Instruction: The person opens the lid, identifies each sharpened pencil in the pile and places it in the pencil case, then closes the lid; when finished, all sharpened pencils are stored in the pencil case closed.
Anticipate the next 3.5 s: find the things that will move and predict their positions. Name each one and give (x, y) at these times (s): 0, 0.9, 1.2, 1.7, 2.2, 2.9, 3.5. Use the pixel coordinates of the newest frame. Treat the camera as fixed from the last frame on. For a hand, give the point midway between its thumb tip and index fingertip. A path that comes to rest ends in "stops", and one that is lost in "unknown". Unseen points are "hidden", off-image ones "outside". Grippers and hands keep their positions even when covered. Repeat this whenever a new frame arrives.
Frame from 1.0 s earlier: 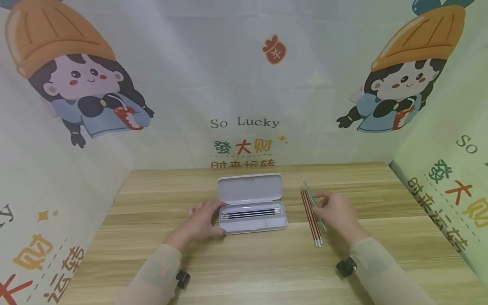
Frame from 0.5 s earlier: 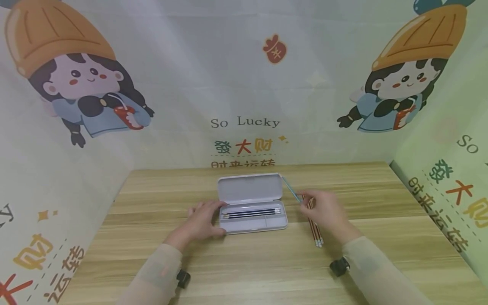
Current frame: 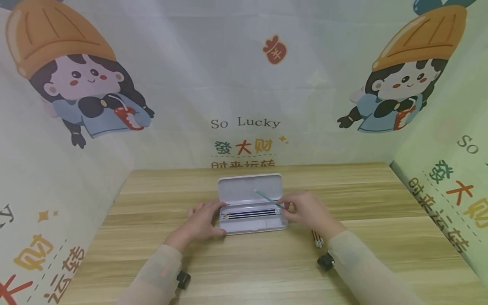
teal pencil: (271, 201) (248, 206) (249, 207) (251, 209) (251, 209) (251, 209) hidden
white hinged pencil case: (252, 204) (252, 204) (252, 204) (252, 204) (252, 204) (252, 210) (253, 216)
right hand: (272, 204) (251, 205) (252, 205) (257, 196) (269, 177) (271, 188) (271, 210)

